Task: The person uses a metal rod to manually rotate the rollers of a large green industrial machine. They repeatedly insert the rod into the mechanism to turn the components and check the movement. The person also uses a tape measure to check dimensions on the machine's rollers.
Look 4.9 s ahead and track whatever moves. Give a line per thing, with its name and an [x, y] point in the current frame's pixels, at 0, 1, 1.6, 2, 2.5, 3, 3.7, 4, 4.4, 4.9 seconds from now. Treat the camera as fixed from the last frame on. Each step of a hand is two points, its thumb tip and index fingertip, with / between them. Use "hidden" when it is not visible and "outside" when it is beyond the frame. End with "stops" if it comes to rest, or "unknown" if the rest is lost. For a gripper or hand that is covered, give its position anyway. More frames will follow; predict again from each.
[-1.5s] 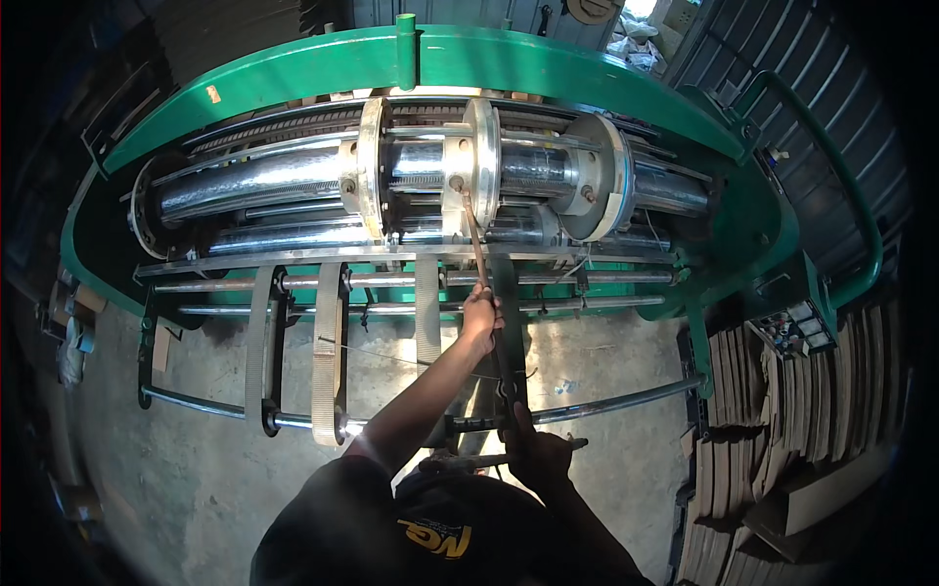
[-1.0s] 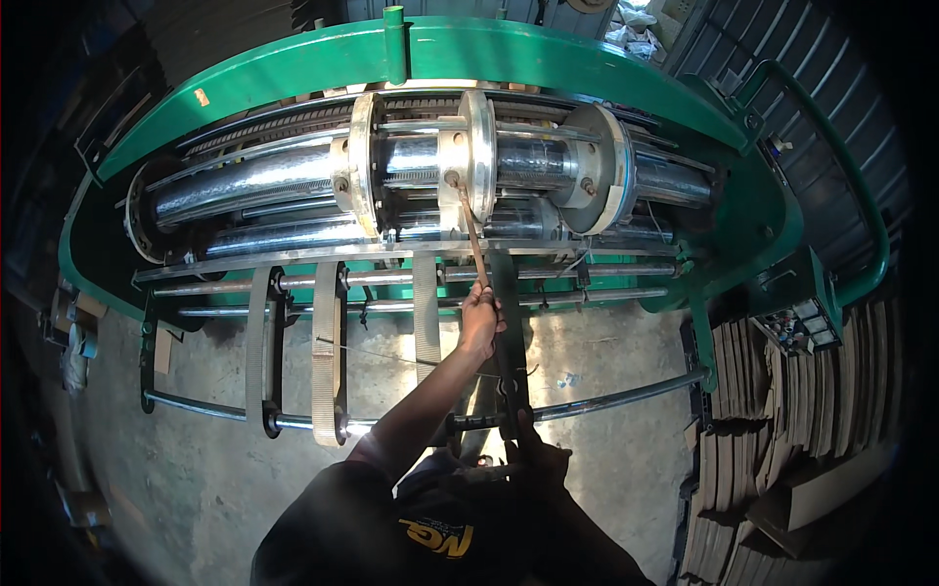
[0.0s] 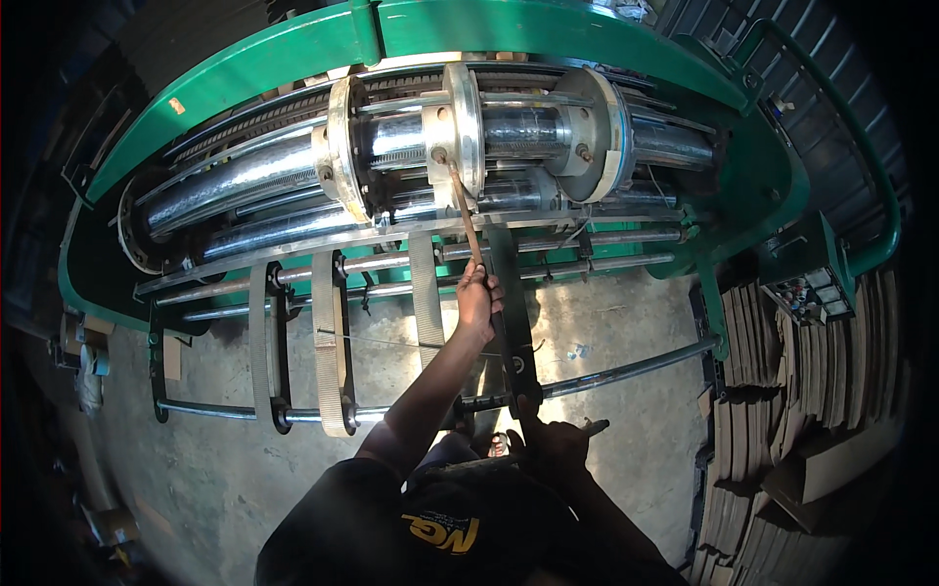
long metal T-handle wrench: [491, 305] [497, 309] [506, 342] [377, 451] [70, 470] [59, 345] [108, 360] stops
left hand: [481, 268]/[483, 263] [328, 495]/[424, 477] [292, 473]/[356, 427] unknown
right hand: [515, 437]/[522, 393] [549, 448]/[524, 431] [560, 455]/[545, 447] [481, 504]/[493, 484] outside/[134, 551] [111, 431]/[101, 403] [116, 425]/[120, 411] [113, 418]/[106, 399] [108, 413]/[101, 394] [102, 407]/[98, 392]

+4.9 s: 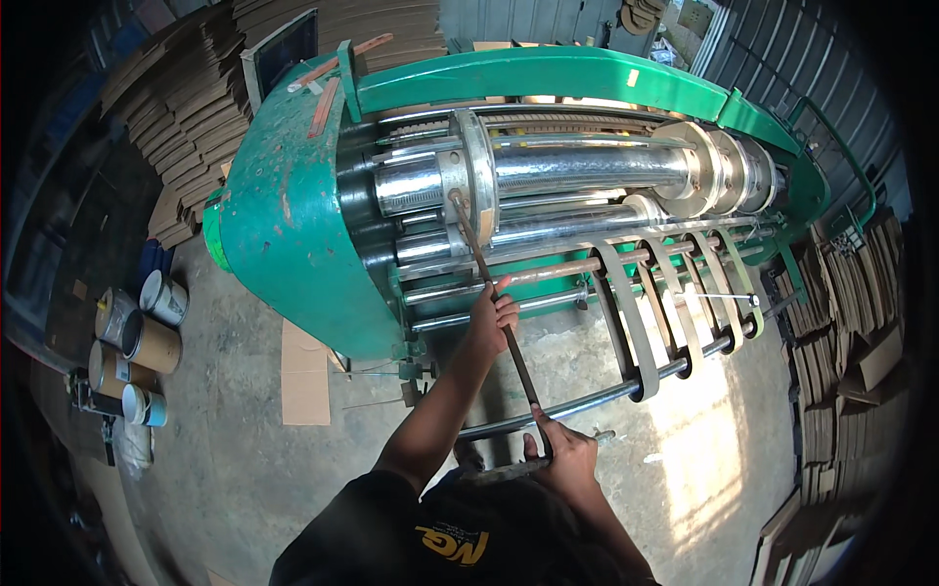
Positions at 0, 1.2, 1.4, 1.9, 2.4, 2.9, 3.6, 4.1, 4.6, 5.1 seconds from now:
long metal T-handle wrench: [511, 337] [516, 344] [502, 339] [513, 334] [525, 338] [541, 337] [553, 335] [557, 327] [586, 338] [585, 332]
metal roller disc with collar: [472, 179] [492, 183] [498, 179] [497, 176] [513, 176] [527, 179] [517, 174] [536, 174] [547, 180] [549, 173]
left hand: [487, 282]/[509, 277] [388, 421]/[470, 438] [671, 429]/[650, 436] [401, 429]/[425, 416] [420, 413]/[468, 445] [640, 453]/[639, 413] [457, 421]/[488, 405] [668, 429]/[663, 402] [482, 409]/[506, 435] [670, 390]/[652, 395]
right hand: [531, 438]/[538, 406] [539, 460]/[530, 433] [467, 473]/[448, 448] [461, 452]/[459, 409] [552, 463]/[550, 439] [475, 439]/[462, 402] [584, 432]/[588, 408] [489, 426]/[465, 401] [569, 506]/[540, 456] [529, 432]/[495, 407]

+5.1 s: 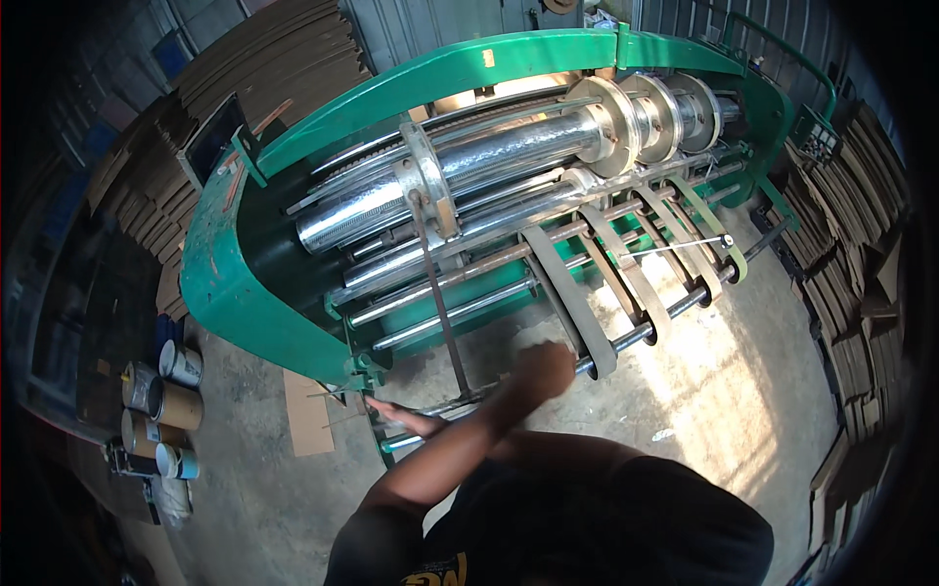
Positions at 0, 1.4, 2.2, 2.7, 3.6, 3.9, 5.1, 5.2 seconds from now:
long metal T-handle wrench: [443, 315] [478, 294] [488, 284] [514, 279] [516, 282] [527, 274] [544, 267] [547, 260]
metal roller disc with collar: [427, 179] [459, 167] [471, 165] [482, 160] [481, 163] [489, 162] [506, 156] [510, 152]
left hand: [572, 361]/[556, 370] [579, 373]/[563, 347] [493, 335]/[490, 333] [509, 349]/[465, 327] [627, 364]/[613, 352] [454, 354]/[443, 344] [453, 358]/[472, 340] [452, 356]/[477, 339]
right hand: [394, 412]/[380, 395] [428, 405]/[409, 410] [507, 409]/[502, 391] [469, 361]/[435, 365] [476, 366]/[446, 360] [483, 356]/[459, 353] [505, 376]/[496, 370] [510, 393]/[503, 383]

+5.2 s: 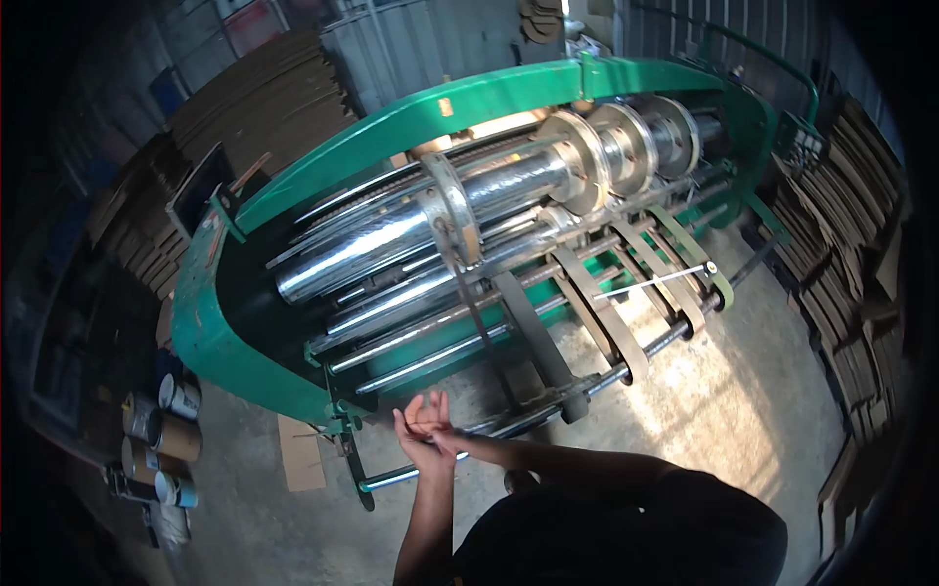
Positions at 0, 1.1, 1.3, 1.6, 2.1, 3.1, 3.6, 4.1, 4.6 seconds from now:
long metal T-handle wrench: [480, 322] [486, 331] [491, 330] [491, 325] [506, 318] [513, 298] [494, 302] [477, 315] [496, 305]
tape measure: [710, 268] [710, 268] [710, 268] [710, 268] [710, 268] [710, 268] [710, 268] [698, 267] [665, 185]
metal roller disc with collar: [452, 208] [450, 208] [458, 206] [457, 205] [467, 200] [479, 194] stops
left hand: [389, 419]/[413, 402] [424, 410]/[417, 392] [405, 407]/[436, 395] [416, 390]/[446, 412] [635, 371]/[616, 354] [583, 357]/[567, 349] [527, 399]/[519, 406] [511, 399]/[519, 405] [528, 396]/[541, 396]
right hand: [442, 453]/[445, 440] [463, 413]/[447, 413] [474, 456]/[473, 443] [546, 415]/[547, 397] [480, 420]/[456, 417] [524, 435]/[510, 435] [619, 337]/[608, 326] [693, 283]/[690, 276] [665, 191]/[658, 192]

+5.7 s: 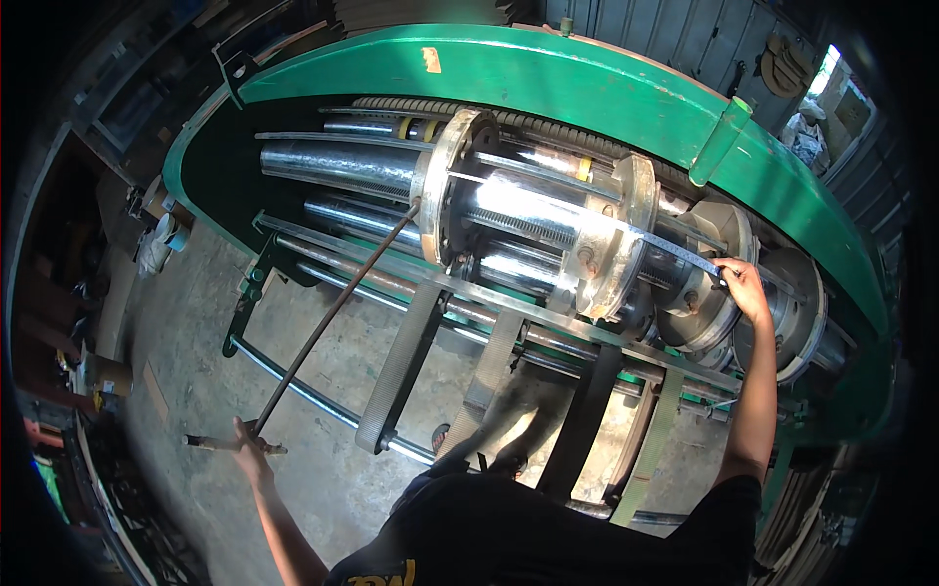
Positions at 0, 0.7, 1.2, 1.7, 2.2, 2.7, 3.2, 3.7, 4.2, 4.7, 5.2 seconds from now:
left hand: [233, 419]/[253, 424] [231, 421]/[250, 427] [254, 439]/[261, 437] [273, 445]/[269, 421] [276, 455]/[276, 423] [277, 456]/[274, 420] [268, 456]/[264, 440] [236, 439]/[245, 431] [233, 439]/[242, 433] [265, 469]/[249, 440] [259, 446]/[245, 442]

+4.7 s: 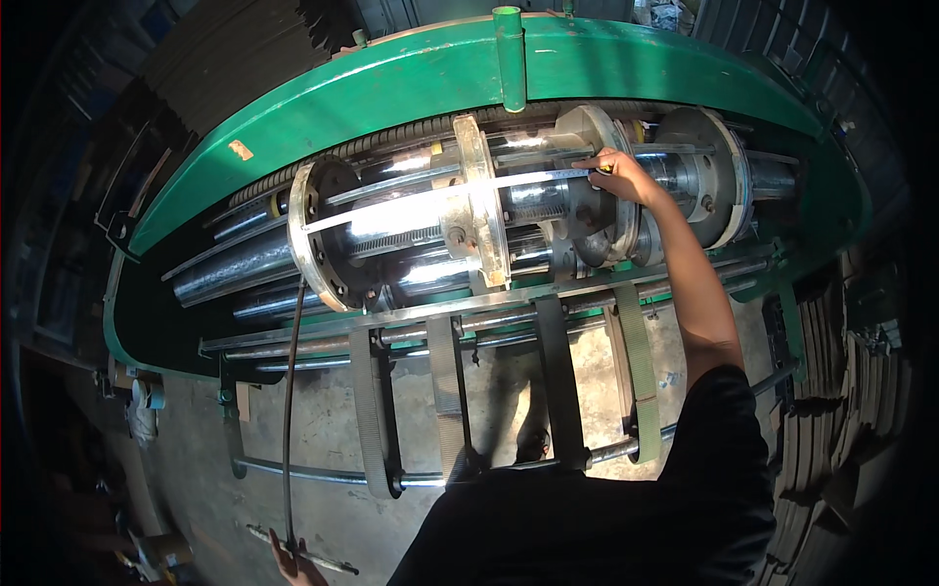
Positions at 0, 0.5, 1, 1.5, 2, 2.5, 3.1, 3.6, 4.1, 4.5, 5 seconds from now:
left hand: [294, 552]/[272, 535] [281, 536]/[271, 537] [279, 533]/[283, 532] [298, 536]/[290, 531] [298, 534]/[289, 527] [297, 533]/[289, 527] [299, 536]/[289, 528] [294, 534]/[285, 527] [294, 535]/[284, 528] [294, 535]/[285, 528] [302, 541]/[287, 526]

